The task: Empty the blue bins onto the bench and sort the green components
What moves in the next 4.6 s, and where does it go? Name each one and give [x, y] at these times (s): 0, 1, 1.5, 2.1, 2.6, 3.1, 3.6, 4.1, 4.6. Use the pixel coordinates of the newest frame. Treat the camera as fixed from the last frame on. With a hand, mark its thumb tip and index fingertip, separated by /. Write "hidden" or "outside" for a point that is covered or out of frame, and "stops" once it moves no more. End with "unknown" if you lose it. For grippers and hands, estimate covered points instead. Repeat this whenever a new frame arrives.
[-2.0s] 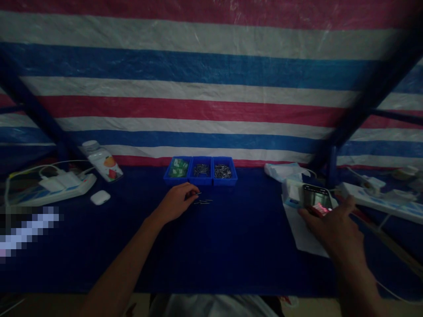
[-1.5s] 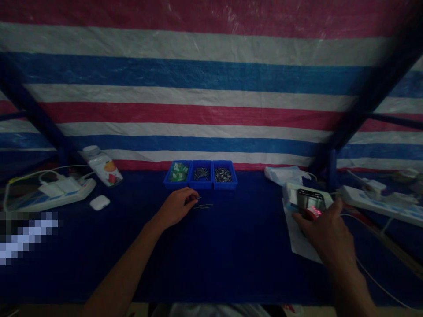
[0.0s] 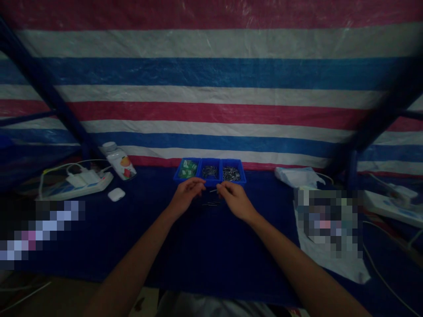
left hand: [203, 183]/[204, 182] [204, 203]/[207, 204] [210, 208]/[209, 202] [228, 221]/[222, 201] [226, 216]/[228, 203] [216, 208]/[218, 198] [213, 204]/[215, 197] stops
right hand: [216, 185]/[218, 194] [221, 204]/[213, 204] [220, 204]/[217, 206] [229, 202]/[221, 197] [231, 199]/[224, 195] [228, 199]/[225, 198] [229, 201]/[223, 200] [227, 202]/[218, 197] [221, 196]/[216, 197]

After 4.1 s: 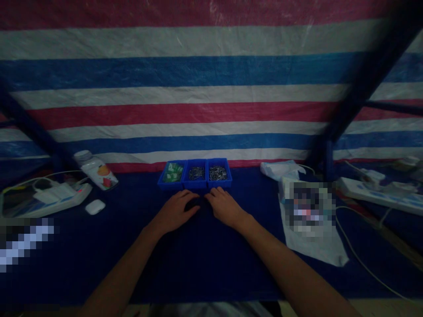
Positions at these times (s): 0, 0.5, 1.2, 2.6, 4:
left hand: [199, 206]/[201, 198] [199, 206]/[201, 199] [191, 213]/[196, 209] [189, 208]/[195, 208] [194, 206]/[197, 206]
right hand: [215, 204]/[206, 200] [207, 199]/[203, 200] [201, 184]/[203, 195] [212, 214]/[206, 211] [184, 243]/[185, 234]

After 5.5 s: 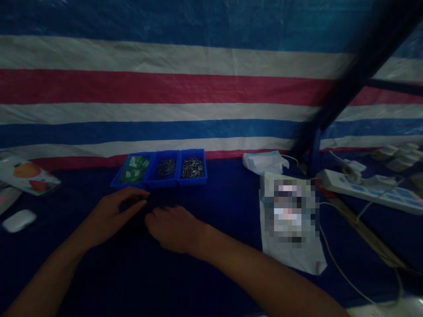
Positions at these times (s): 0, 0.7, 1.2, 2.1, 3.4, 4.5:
left hand: [145, 202]/[149, 196] [156, 205]/[160, 202] [157, 205]/[162, 202] [158, 207]/[163, 205] [152, 206]/[156, 206] [147, 197]/[152, 194]
right hand: [156, 226]/[151, 224] [163, 189]/[159, 188] [169, 178]/[174, 191] [163, 208]/[162, 207] [157, 205]/[155, 201] [208, 236]/[206, 225]

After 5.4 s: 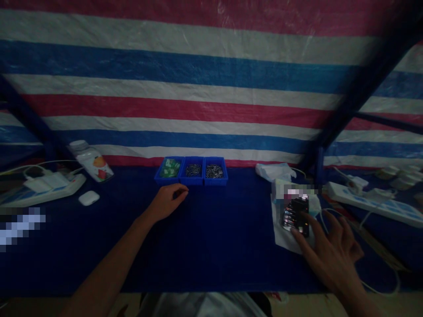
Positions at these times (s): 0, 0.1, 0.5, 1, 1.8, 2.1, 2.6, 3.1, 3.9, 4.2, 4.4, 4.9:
right hand: [295, 230]/[303, 214] [293, 223]/[300, 208] [292, 230]/[317, 212] [309, 233]/[312, 226] [310, 236]/[313, 223] [302, 231]/[311, 212] [305, 235]/[315, 218] [294, 235]/[301, 214] [288, 224]/[293, 212] [285, 223]/[291, 210] [292, 227]/[300, 215] [290, 240]/[288, 226]

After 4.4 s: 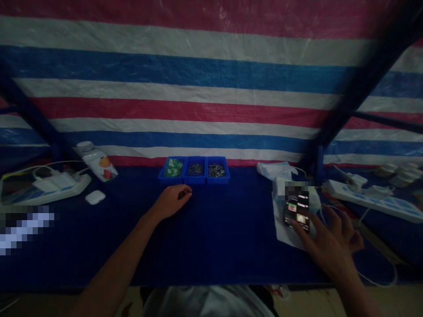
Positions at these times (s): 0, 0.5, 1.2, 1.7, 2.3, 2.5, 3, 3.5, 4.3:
blue bin for dark nails: [196, 170] [196, 170] [194, 170] [201, 183] [209, 182] [207, 182] [198, 183] [199, 184] [193, 187]
pile of dark nails: [196, 169] [196, 169] [195, 169] [199, 185] [204, 186] [202, 190] hidden hidden hidden
left hand: [191, 194]/[193, 193] [191, 193]/[193, 192] [191, 181]/[193, 177] [194, 201]/[198, 194] [200, 200]/[188, 172] [203, 212]/[188, 174] [205, 208]/[177, 172] [204, 208]/[187, 179] [202, 210]/[182, 181]
right hand: [292, 223]/[300, 213] [290, 236]/[288, 223] [227, 203]/[225, 190] [209, 176]/[217, 167] [210, 182]/[230, 168] [207, 187]/[226, 168] [197, 200]/[209, 174] [283, 226]/[301, 205] [234, 232]/[246, 199]

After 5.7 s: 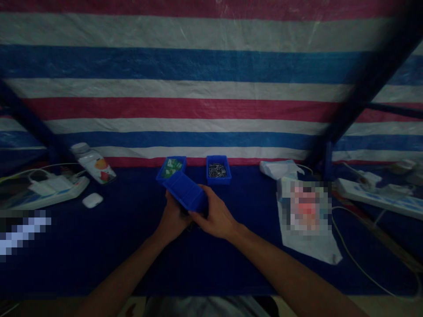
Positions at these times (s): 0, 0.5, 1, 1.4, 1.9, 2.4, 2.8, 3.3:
blue bin for dark nails: [185, 192] [183, 192] [186, 191] [205, 176] [195, 163] [195, 167] [194, 171] [196, 171]
right hand: [192, 214]/[196, 186] [196, 212]/[199, 185] [196, 212]/[202, 182] [215, 179]/[221, 169] [215, 182]/[214, 171] [217, 184]/[216, 180] [226, 174]/[224, 172] [227, 175]/[230, 176]

